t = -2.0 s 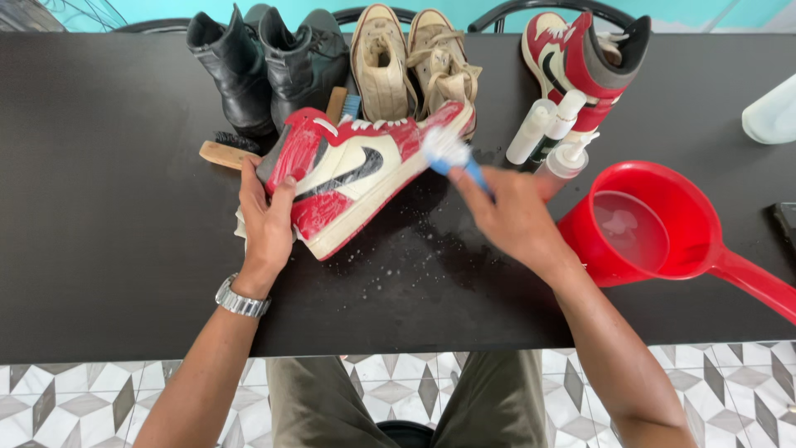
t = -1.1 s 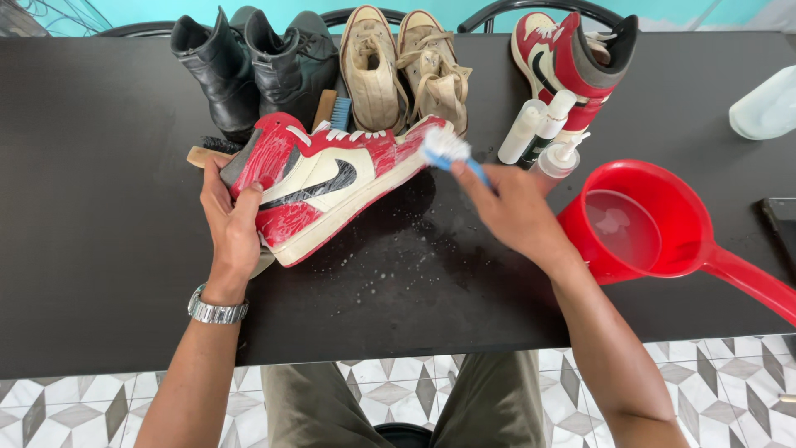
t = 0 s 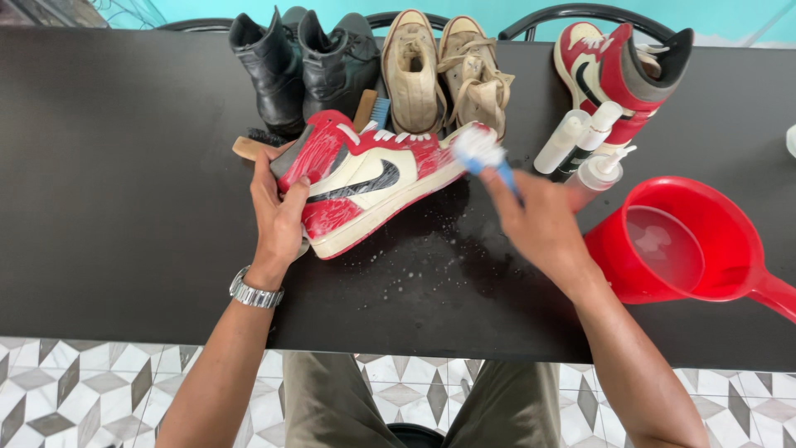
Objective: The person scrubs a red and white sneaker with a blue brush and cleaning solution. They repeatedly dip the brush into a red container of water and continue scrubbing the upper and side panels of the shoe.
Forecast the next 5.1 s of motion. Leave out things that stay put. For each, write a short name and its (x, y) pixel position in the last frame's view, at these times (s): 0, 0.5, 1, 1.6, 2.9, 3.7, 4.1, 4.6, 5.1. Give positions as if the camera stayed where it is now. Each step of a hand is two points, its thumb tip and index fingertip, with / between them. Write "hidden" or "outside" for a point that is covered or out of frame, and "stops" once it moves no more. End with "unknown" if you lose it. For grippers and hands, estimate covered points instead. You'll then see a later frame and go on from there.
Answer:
red and white high-top sneaker: (367, 182) (377, 185) (381, 189) (379, 188) (406, 215) (406, 215) (406, 215) (406, 215) (397, 204)
blue long-handled brush with white bristles: (507, 180) (489, 177) (480, 180) (436, 191) (556, 272) (771, 262) (773, 262) (643, 277) (511, 213)
left hand: (312, 186)/(295, 169) (317, 188)/(300, 173) (323, 191)/(304, 175) (323, 188)/(305, 175) (366, 275)/(368, 231) (634, 215)/(621, 224) (656, 217)/(633, 223) (435, 211)/(374, 235) (375, 173)/(376, 172)
right hand: (489, 178)/(508, 220) (470, 170)/(497, 216) (458, 175)/(483, 223) (415, 187)/(449, 222) (528, 284)/(528, 255) (694, 231)/(724, 251) (705, 236)/(731, 252) (611, 266)/(638, 290) (496, 201)/(515, 247)

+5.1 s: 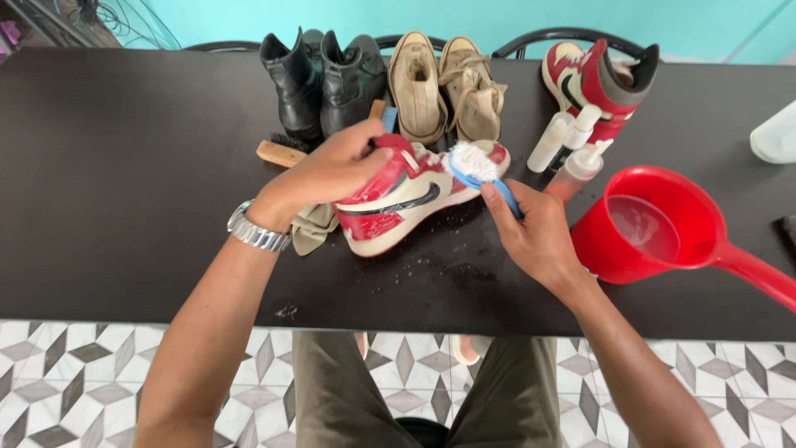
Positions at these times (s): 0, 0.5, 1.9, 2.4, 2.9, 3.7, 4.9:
red and white high-top sneaker: (404, 193) (412, 177) (411, 170) (418, 174) (410, 171) stops
blue long-handled brush with white bristles: (504, 195) (469, 190) (432, 199) (426, 212) (445, 205) (465, 202) (470, 186)
left hand: (386, 162)/(386, 163) (379, 133)/(383, 142) (368, 135)/(377, 158) (371, 140)/(373, 162) (365, 139)/(368, 156) stops
right hand: (491, 185)/(508, 226) (452, 187)/(472, 212) (411, 201)/(436, 218) (402, 213)/(425, 226) (426, 205)/(453, 232) (440, 207)/(467, 235) (451, 192)/(475, 224)

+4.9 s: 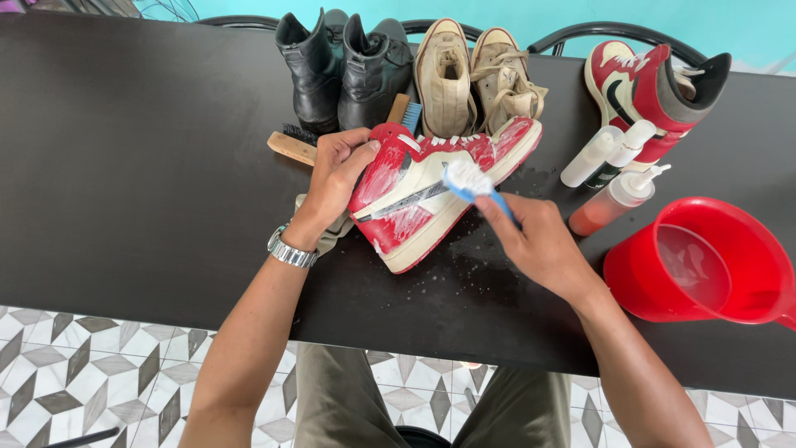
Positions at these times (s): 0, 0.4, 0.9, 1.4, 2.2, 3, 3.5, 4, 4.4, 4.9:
blue long-handled brush with white bristles: (500, 205) (485, 234) (494, 224) (499, 207) (491, 213) (445, 252) (435, 249) (439, 265) (457, 264) (461, 263)
right hand: (477, 210)/(502, 247) (470, 218)/(498, 256) (482, 209)/(507, 249) (484, 206)/(508, 246) (473, 211)/(478, 217) (421, 245)/(446, 247) (396, 241)/(429, 238) (404, 261)/(430, 251) (424, 270)/(455, 277) (433, 269)/(464, 282)

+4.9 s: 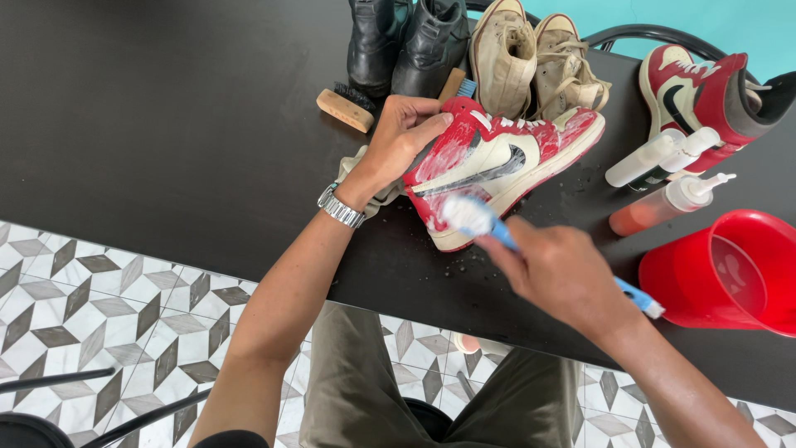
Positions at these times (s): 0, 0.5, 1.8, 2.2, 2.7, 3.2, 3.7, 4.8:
red and white high-top sneaker: (490, 164) (488, 164) (526, 199) (525, 190) (515, 189) (521, 193) (518, 201) (480, 198)
blue long-handled brush with white bristles: (516, 244) (530, 240) (583, 300) (595, 277) (589, 269) (557, 277) (540, 269) (545, 215)
left hand: (453, 118)/(452, 138) (448, 118)/(445, 137) (512, 172)/(480, 210) (515, 144)/(479, 188) (506, 142)/(466, 184) (514, 153)/(466, 189) (513, 149)/(453, 186) (451, 142)/(411, 193)
right hand: (487, 246)/(516, 262) (512, 241)/(533, 269) (562, 294)/(574, 309) (563, 279)/(582, 297) (551, 269)/(577, 292) (537, 258)/(567, 287) (512, 258)/(539, 269) (526, 201)/(537, 247)

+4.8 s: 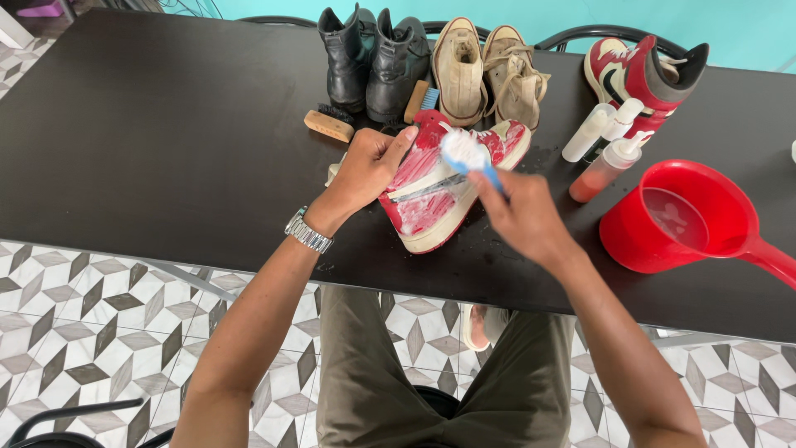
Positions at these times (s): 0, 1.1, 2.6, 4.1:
blue long-handled brush with white bristles: (495, 183) (495, 183) (473, 171) (525, 166)
left hand: (411, 135)/(385, 181) (412, 133)/(387, 181) (383, 131)/(362, 179) (385, 131)/(360, 176)
right hand: (477, 174)/(494, 212) (469, 179)/(491, 221) (458, 155)/(480, 195) (509, 154)/(532, 194)

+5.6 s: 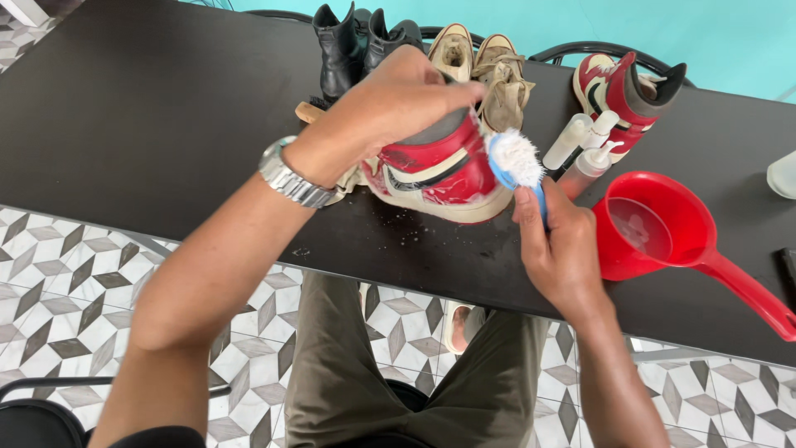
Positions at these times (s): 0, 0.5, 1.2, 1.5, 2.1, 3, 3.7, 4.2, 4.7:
red and white high-top sneaker: (435, 162) (458, 199) (467, 191) (478, 194) (446, 220) (424, 174) (423, 195) (426, 201) (430, 197)
blue long-handled brush with white bristles: (537, 197) (553, 210) (560, 263) (576, 258) (531, 223) (508, 150) (500, 168) (503, 165) (510, 158)
left hand: (482, 86)/(411, 99) (512, 171)/(483, 174) (481, 196)/(472, 187) (511, 167)/(496, 170) (483, 139)/(475, 166) (441, 92)/(441, 118) (441, 117)/(444, 131) stops
right hand: (520, 194)/(530, 223) (548, 200)/(535, 219) (556, 260)/(534, 263) (575, 254)/(550, 264) (527, 212)/(530, 240) (493, 146)/(502, 169) (497, 157)/(502, 188) stops

